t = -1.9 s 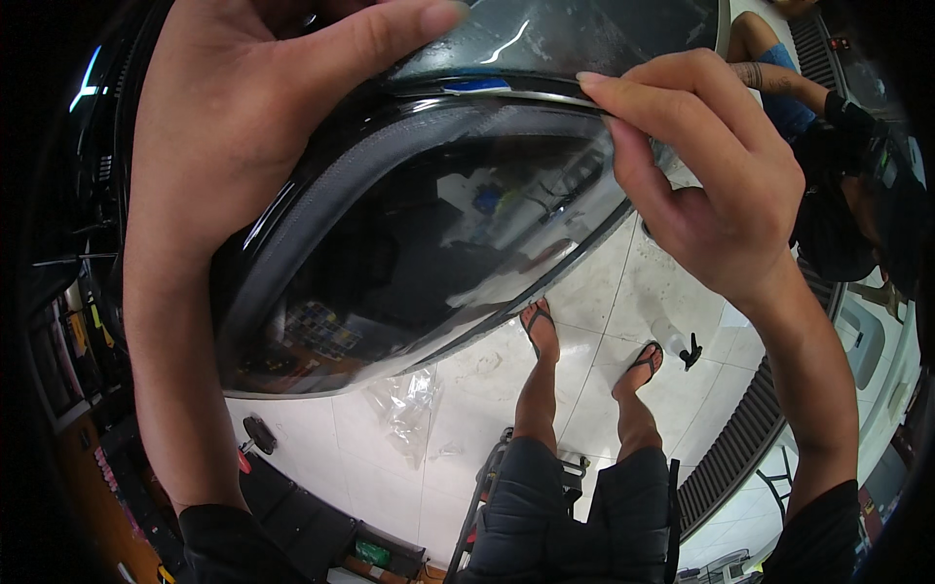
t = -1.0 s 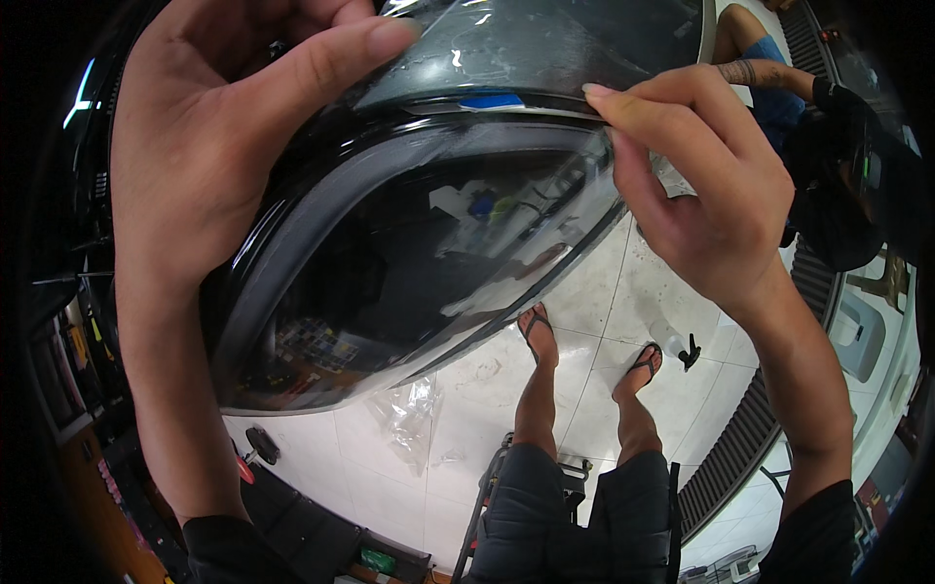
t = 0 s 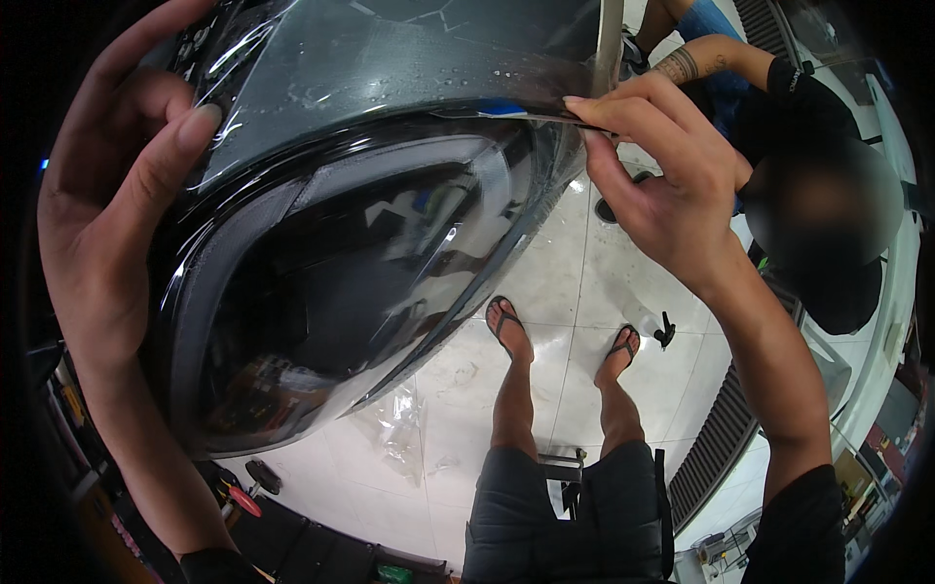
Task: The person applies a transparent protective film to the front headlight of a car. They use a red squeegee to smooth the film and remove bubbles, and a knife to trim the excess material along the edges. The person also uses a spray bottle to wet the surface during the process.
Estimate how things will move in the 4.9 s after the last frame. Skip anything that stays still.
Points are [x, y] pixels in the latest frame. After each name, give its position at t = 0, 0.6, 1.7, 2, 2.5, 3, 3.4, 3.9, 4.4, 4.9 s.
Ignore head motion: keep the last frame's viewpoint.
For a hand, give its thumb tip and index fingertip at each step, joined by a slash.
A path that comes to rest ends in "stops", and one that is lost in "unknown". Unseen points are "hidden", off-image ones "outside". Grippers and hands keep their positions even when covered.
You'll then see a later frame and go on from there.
slim metal knife: [552, 118] [583, 147] [545, 192] [531, 221] [512, 248] [510, 260] [494, 276] [532, 280] [592, 166] outside
clear film offcut: [222, 80] [194, 87] [144, 111] [142, 112] [152, 111] [203, 103] [216, 93] [252, 80] [388, 95] [460, 31]
left hand: [202, 138]/[188, 42] [210, 136]/[181, 34] [167, 151]/[163, 94] [162, 148]/[166, 101] [160, 145]/[171, 103] [198, 148]/[191, 45] [205, 144]/[195, 47] [207, 129]/[210, 36] [240, 99]/[243, 36] [270, 73]/[275, 34]
right hand: [595, 133]/[580, 108] [611, 164]/[602, 141] [566, 231]/[564, 212] [547, 254]/[545, 240] [520, 280]/[519, 272] [509, 294]/[504, 292] [487, 308]/[486, 309] [529, 320]/[523, 314] [568, 156]/[561, 173] outside

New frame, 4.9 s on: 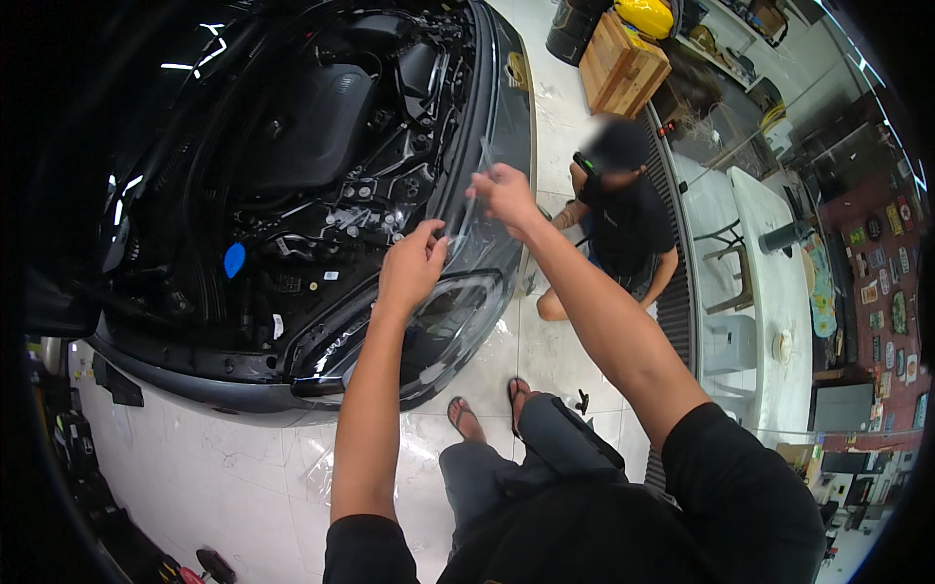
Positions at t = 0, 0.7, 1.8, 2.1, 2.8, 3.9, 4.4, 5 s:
slim metal knife: [486, 168] [398, 193] [515, 341] [491, 386] [510, 524] [519, 579] [519, 579] hidden
clear film offcut: [459, 216] [384, 220] [472, 552] [510, 567] outside outside hidden hidden
left hand: [445, 244]/[438, 226] [450, 253]/[435, 251] [504, 558]/[500, 560] [544, 550]/[541, 551] outside outside outside outside
right hand: [470, 180]/[475, 187] [400, 189]/[416, 194] [527, 332]/[513, 333] [510, 414]/[491, 405] [558, 581]/[515, 583] [560, 582]/[548, 576] [588, 538]/[577, 530] outside

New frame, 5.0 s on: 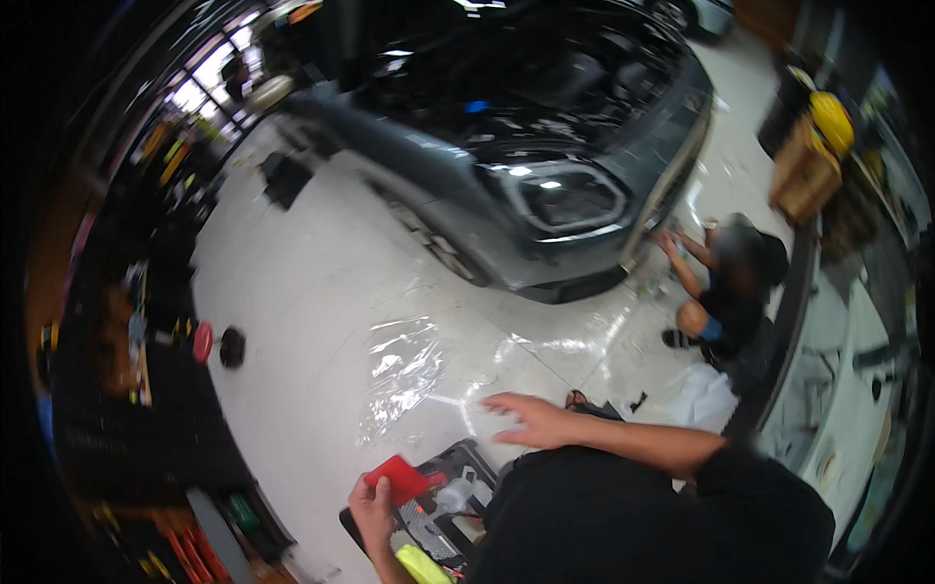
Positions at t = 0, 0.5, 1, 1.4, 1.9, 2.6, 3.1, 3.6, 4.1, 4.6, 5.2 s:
red squeegee: [397, 480] [549, 290] [591, 175] [600, 165] [603, 160] [592, 178] [594, 176] [600, 175] [616, 190] [628, 196] [636, 199]
left hand: [384, 477]/[391, 478] [475, 292]/[472, 296] [464, 123]/[467, 119] [455, 127]/[461, 121] [463, 128]/[468, 121] [455, 130]/[460, 123] [445, 129]/[451, 122] stops
right hand: [499, 436]/[488, 406] [536, 308]/[532, 296] [587, 208]/[590, 180] [603, 198]/[604, 172] [609, 192]/[607, 172] [598, 209]/[600, 185] [590, 207]/[596, 183] [593, 203]/[596, 179] [610, 216]/[619, 199] [613, 214]/[621, 200] [620, 218]/[627, 202]

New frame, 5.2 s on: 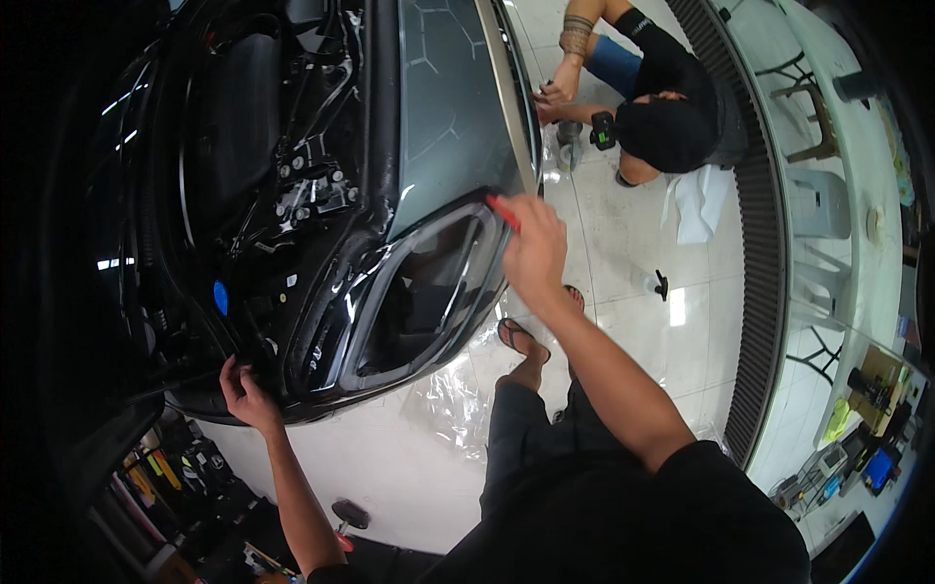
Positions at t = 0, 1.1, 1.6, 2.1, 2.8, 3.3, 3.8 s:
red squeegee: [503, 212] [386, 298] [375, 271] [373, 366] [338, 322] [364, 329] [371, 269]
left hand: [240, 369]/[231, 353] [249, 366]/[240, 350] [249, 364]/[239, 350] [247, 362]/[236, 349] [248, 357]/[235, 343] [256, 346]/[242, 329] [261, 347]/[248, 329]
right hand: [502, 235]/[489, 204] [417, 298]/[385, 287] [413, 286]/[376, 264] [392, 357]/[357, 356] [369, 328]/[335, 321] [390, 335]/[355, 330] [394, 293]/[368, 274]

